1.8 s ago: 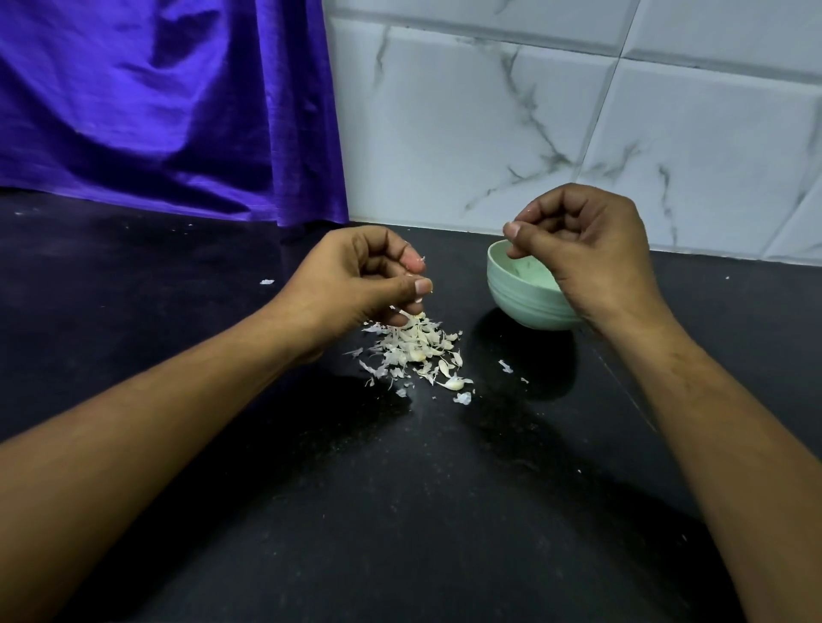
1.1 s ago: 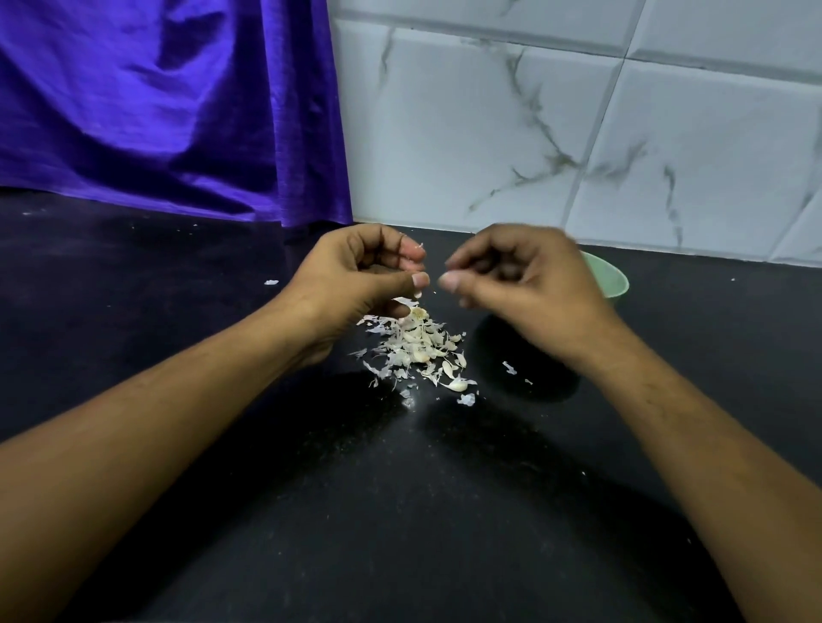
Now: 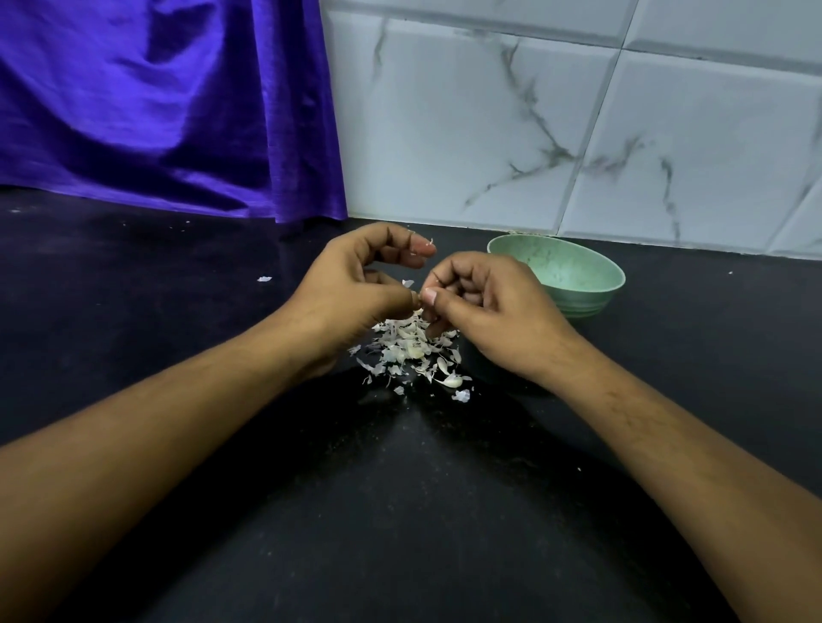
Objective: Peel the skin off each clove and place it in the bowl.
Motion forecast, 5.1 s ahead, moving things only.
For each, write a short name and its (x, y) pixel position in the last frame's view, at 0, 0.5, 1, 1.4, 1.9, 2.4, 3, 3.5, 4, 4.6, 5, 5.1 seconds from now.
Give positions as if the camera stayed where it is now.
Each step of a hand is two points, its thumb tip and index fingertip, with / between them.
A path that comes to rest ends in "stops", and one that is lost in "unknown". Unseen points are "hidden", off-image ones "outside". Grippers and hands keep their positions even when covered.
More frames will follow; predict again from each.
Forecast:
small garlic clove: (452, 380) (452, 380) (452, 380) (452, 380) (452, 380) (452, 380) (440, 339) (436, 299) (433, 282) (428, 280) (434, 269) (435, 272)
left hand: (414, 308)/(429, 255) (406, 303)/(417, 231) (399, 295)/(418, 270) (387, 267)/(416, 270) (420, 278)/(418, 285) (401, 273)/(374, 298) (427, 288)/(424, 298) (443, 310)/(431, 302) (433, 291)/(427, 283) (431, 291)/(426, 293) (437, 277)/(442, 295) (438, 266)/(447, 299)
right hand: (428, 297)/(427, 302) (416, 305)/(413, 295) (438, 269)/(439, 258) (470, 240)/(482, 236) (553, 220)/(545, 227) (448, 343)/(458, 333) (435, 327)/(441, 334) (440, 288)/(443, 296) (434, 279)/(433, 288) (431, 290)/(429, 284) (440, 287)/(433, 291) (438, 283)/(433, 298)

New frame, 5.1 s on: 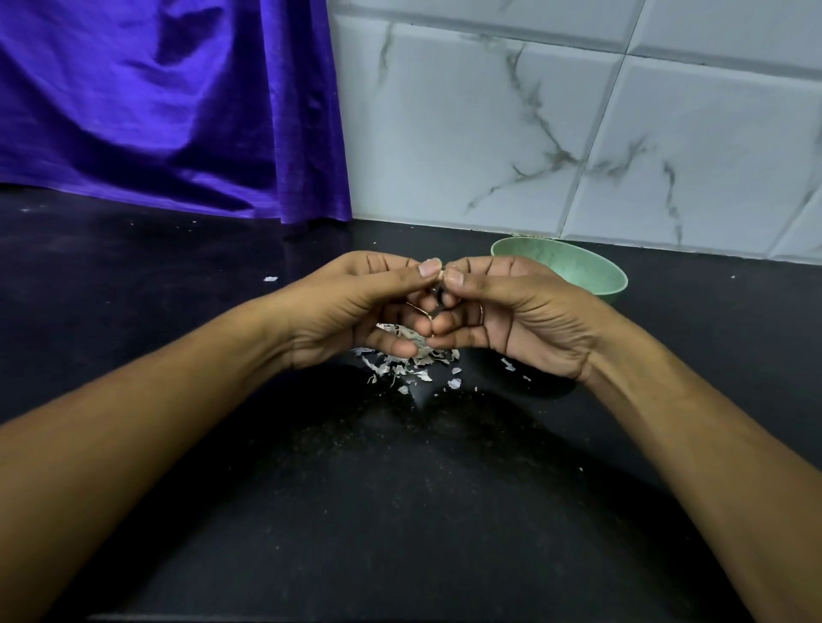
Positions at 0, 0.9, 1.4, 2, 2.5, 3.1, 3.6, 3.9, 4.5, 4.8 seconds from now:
small garlic clove: (441, 274) (438, 276) hidden hidden (435, 290) (435, 278) (435, 270) (434, 263) (436, 266) (440, 275)
left hand: (444, 268)/(452, 300) (438, 266)/(434, 279) (417, 261)/(415, 255) (424, 263)/(416, 257) (442, 283)/(422, 277) (438, 275)/(432, 281) (438, 269)/(438, 287) (436, 262)/(439, 281) (438, 265)/(432, 274) (440, 270)/(430, 275)
right hand: (444, 284)/(438, 299) (437, 281)/(440, 284) (439, 295)/(430, 298) (450, 305)/(439, 301) (432, 298)/(430, 275) (436, 292)/(439, 277) (434, 288)/(434, 274) (434, 279)/(432, 267) (439, 278)/(436, 271) (438, 289)/(443, 274)

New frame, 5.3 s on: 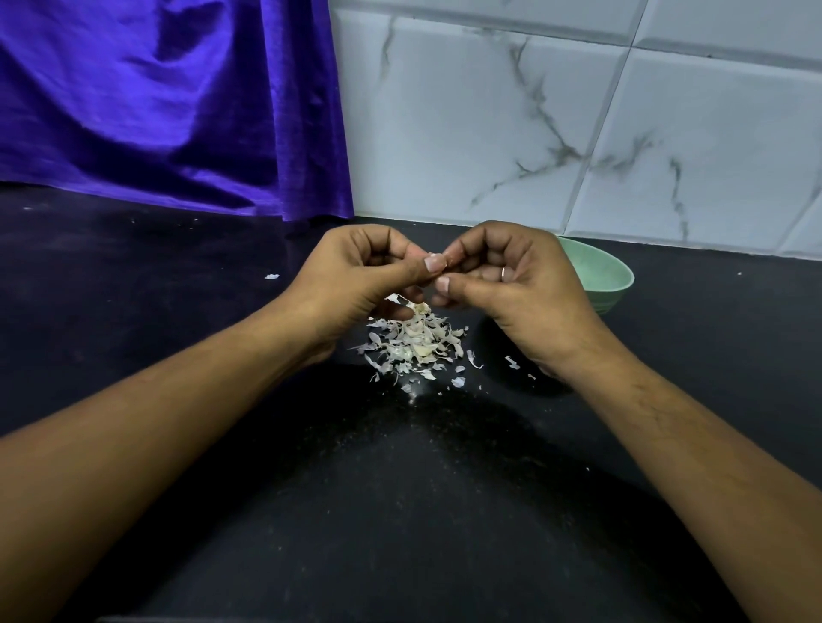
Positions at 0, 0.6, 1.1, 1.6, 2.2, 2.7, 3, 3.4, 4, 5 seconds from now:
small garlic clove: (443, 266) (443, 265) (470, 239) (466, 246) (455, 253) (446, 263) (444, 264) (443, 263) (438, 266) (437, 269)
left hand: (438, 266)/(425, 271) (436, 259)/(429, 276) (428, 262)/(434, 275) (432, 279)/(429, 269) (395, 256)/(430, 271) (438, 259)/(434, 262) (434, 271)/(434, 270) stops
right hand: (441, 287)/(444, 268) (437, 283)/(441, 266) (468, 248)/(467, 235) (473, 247)/(460, 245) (459, 254)/(450, 247) (444, 274)/(437, 258) (444, 276)/(441, 257) (444, 277)/(446, 262) (439, 280)/(441, 266) (437, 277)/(438, 270)

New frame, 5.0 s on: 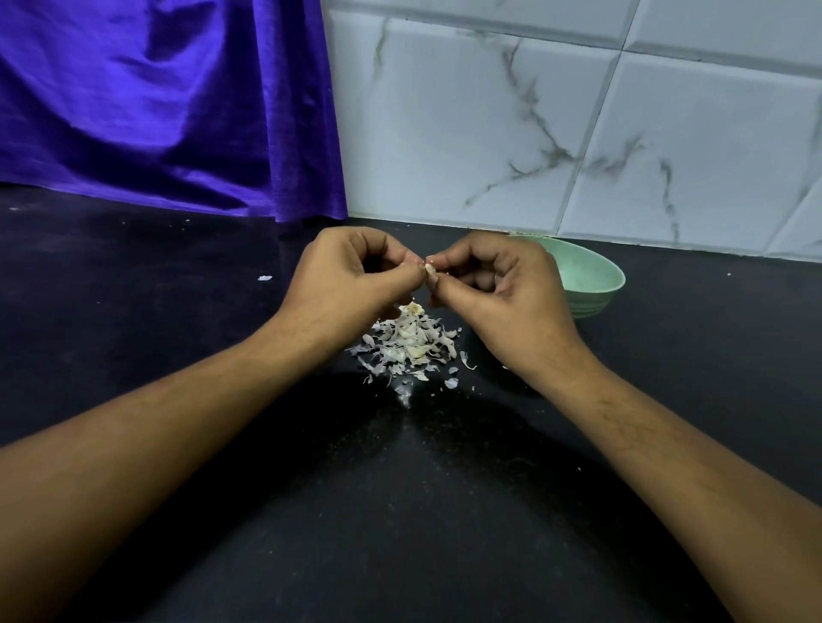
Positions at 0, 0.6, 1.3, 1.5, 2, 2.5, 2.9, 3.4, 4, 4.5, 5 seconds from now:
left hand: (425, 268)/(420, 276) (421, 265)/(416, 273) (425, 269)/(424, 279) (422, 272)/(422, 284) (418, 274)/(413, 288) (421, 265)/(396, 288) (427, 269)/(421, 275) (426, 282)/(423, 290) (408, 285)/(408, 300) (426, 264)/(407, 281) (424, 273)/(424, 281)
right hand: (430, 279)/(431, 272) (437, 274)/(439, 262) (436, 282)/(431, 272) (429, 288)/(429, 278) (425, 280)/(426, 268) (441, 270)/(435, 259) (441, 280)/(438, 270) (433, 286)/(428, 279) (436, 270)/(438, 256) (439, 276)/(439, 264) (437, 278)/(440, 270)

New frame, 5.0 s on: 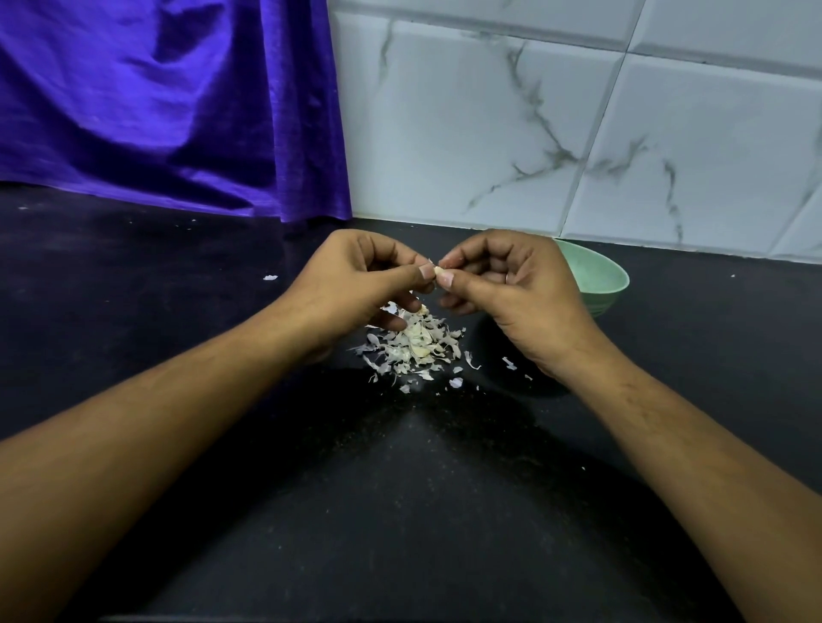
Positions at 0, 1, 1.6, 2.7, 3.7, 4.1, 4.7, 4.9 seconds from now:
small garlic clove: (438, 271) (434, 269) (436, 269) (435, 270) (455, 276) (464, 278) (449, 274) (440, 265)
left hand: (429, 273)/(429, 281) (426, 276)/(421, 290) (436, 276)/(425, 279) (429, 278)/(427, 287) (398, 266)/(423, 263) (421, 240)/(421, 279) (440, 266)/(432, 277) (434, 262)/(429, 269)
right hand: (442, 278)/(445, 270) (434, 279)/(430, 268) (446, 270)/(442, 266) (438, 279)/(431, 269) (438, 275)/(424, 271) (432, 286)/(442, 290) (442, 287)/(445, 276) (444, 271)/(432, 267)

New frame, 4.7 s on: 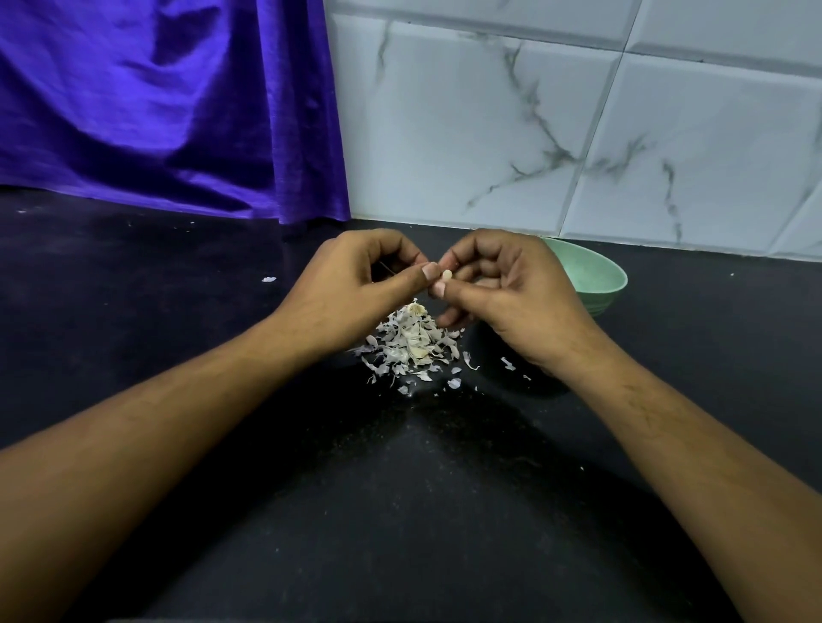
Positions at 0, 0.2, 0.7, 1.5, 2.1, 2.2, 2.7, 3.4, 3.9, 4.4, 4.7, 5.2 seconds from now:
small garlic clove: (447, 275) (437, 266) (441, 270) (438, 268) (436, 274) (436, 275) (432, 272) (446, 264) (437, 275) (431, 275) (429, 275) (450, 258)
left hand: (438, 267)/(429, 277) (432, 263)/(427, 270) (437, 262)/(431, 273) (434, 275)/(428, 273) (431, 280)/(430, 283) (426, 281)/(426, 284) (429, 282)/(421, 290) (436, 267)/(410, 282) (428, 278)/(430, 277) (427, 278)/(424, 284) (421, 275)/(421, 282) (395, 252)/(394, 264)
right hand: (440, 288)/(442, 276) (442, 272)/(429, 268) (443, 275)/(449, 268) (443, 272)/(445, 263) (442, 278)/(444, 271) (440, 279)/(442, 273) (436, 286)/(430, 273) (445, 273)/(447, 261) (440, 274)/(441, 274) (437, 285)/(430, 278) (436, 285)/(428, 280) (452, 268)/(443, 255)

